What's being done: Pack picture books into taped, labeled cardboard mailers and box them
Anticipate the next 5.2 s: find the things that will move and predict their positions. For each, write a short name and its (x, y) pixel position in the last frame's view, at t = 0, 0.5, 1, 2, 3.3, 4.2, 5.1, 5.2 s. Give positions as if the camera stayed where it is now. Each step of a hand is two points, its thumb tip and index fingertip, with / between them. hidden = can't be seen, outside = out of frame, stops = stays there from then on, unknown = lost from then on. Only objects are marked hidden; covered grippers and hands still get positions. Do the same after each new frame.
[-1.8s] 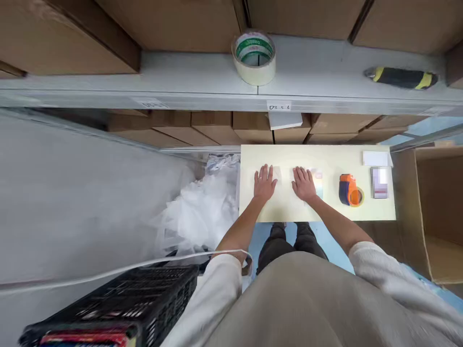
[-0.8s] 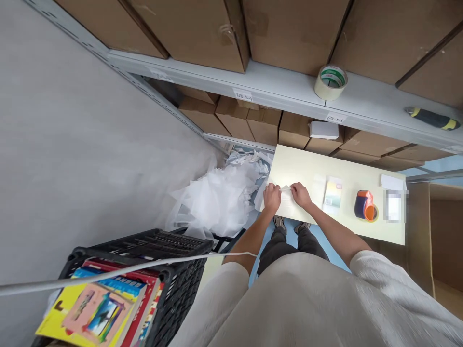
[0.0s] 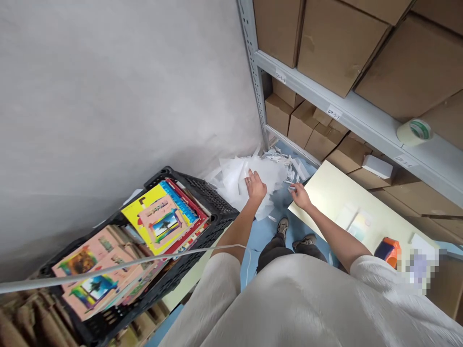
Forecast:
small pastel picture book: (359, 225) (359, 225) (359, 225) (359, 223) (338, 204) (321, 179) (327, 186) (327, 186)
left hand: (262, 184)/(254, 171) (261, 190)/(256, 177) (285, 189)/(287, 177) (347, 230)/(352, 225) (326, 205)/(330, 201) (313, 191)/(318, 184) (314, 216)/(317, 205) (309, 225)/(312, 213)
right hand: (292, 191)/(289, 187) (291, 192)/(288, 189) (305, 193)/(301, 190) (359, 231)/(361, 228) (340, 213)/(340, 211) (325, 184)/(325, 183) (329, 211)/(325, 208) (324, 217)/(320, 214)

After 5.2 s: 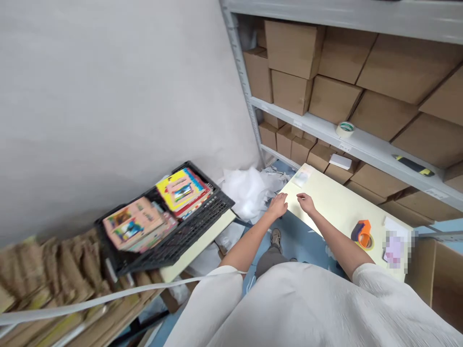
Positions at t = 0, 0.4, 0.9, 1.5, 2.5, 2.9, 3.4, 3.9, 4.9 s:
small cardboard mailer box with white labels: hidden outside outside outside outside outside outside outside (202, 216)
left hand: (286, 204)/(289, 196) (250, 228)/(252, 216) (135, 303)/(138, 280) outside outside outside outside outside (206, 237)/(224, 219)
right hand: (299, 199)/(296, 197) (262, 216)/(259, 215) (156, 276)/(151, 276) outside outside outside outside outside (250, 223)/(247, 208)

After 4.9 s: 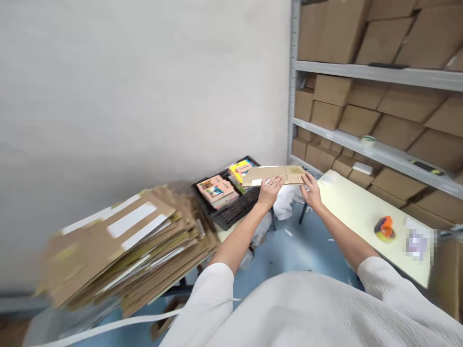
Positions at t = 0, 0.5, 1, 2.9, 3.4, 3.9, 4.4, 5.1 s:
small cardboard mailer box with white labels: (273, 176) (339, 181) (350, 176) (343, 192) (351, 186) (361, 180) (365, 184) (361, 185)
left hand: (277, 188)/(287, 179) (334, 189)/(347, 186) (343, 181)/(356, 182) (331, 185)/(329, 181) (336, 177)/(335, 177) (348, 173)/(347, 174) (353, 178)/(353, 179) (350, 178)/(349, 173)
right hand: (302, 185)/(301, 175) (359, 197)/(360, 189) (366, 194)/(367, 188) (364, 197)/(362, 199) (375, 195)/(372, 197) (385, 192)/(384, 193) (379, 193)/(384, 192) (380, 190)/(378, 191)

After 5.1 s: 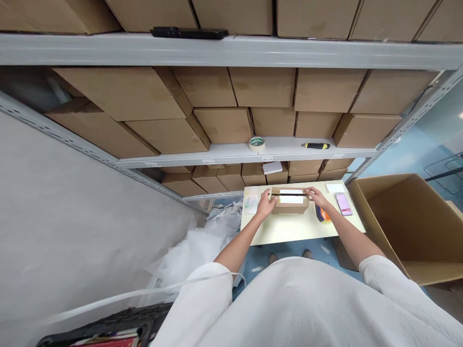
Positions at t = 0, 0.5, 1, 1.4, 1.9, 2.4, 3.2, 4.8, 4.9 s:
orange and blue tape dispenser: (323, 213) (323, 213) (323, 213) (322, 208) (321, 210) (313, 192) (297, 192) stops
left hand: (275, 197)/(270, 189) (277, 197)/(274, 187) (279, 206)/(278, 196) (290, 210)/(295, 205) (289, 211)/(294, 205) (287, 212)/(294, 205) (281, 208)/(286, 205) (275, 195)/(269, 188) unknown
right hand: (307, 192)/(305, 191) (304, 196)/(303, 190) (305, 204)/(302, 197) (315, 207)/(316, 206) (318, 215)/(317, 210) (322, 192)/(320, 189) (300, 200)/(306, 191) (306, 202)/(304, 194) (305, 201)/(304, 193)

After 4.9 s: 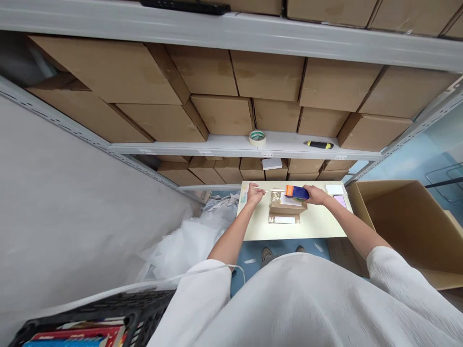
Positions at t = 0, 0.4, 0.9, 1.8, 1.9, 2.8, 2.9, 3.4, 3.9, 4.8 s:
orange and blue tape dispenser: (297, 193) (292, 195) (290, 194) (291, 196) (292, 197) (324, 200) (323, 201) (310, 199) (320, 204) (319, 203)
right hand: (303, 202)/(302, 194) (299, 201)/(297, 193) (298, 203)/(295, 191) (301, 202)/(296, 194) (303, 202)/(298, 195) (335, 204)/(329, 198) (333, 204)/(327, 199) (316, 204)/(313, 199) (322, 200)/(324, 205) (317, 207)/(319, 202)

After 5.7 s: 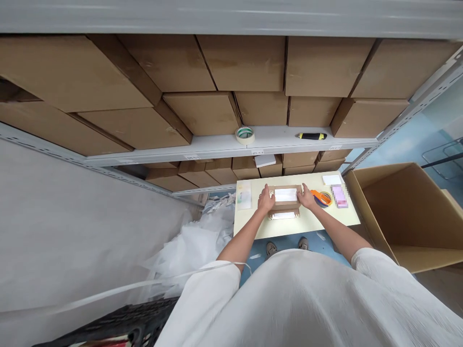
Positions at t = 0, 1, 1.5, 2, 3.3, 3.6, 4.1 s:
small cardboard mailer box with white labels: (284, 200) (281, 196) (281, 189) stops
left hand: (273, 194)/(266, 184) (270, 200)/(263, 189) (265, 185)/(259, 183) (266, 191)/(261, 187) (275, 206)/(273, 184) (277, 202)/(272, 183) (258, 192)/(255, 182)

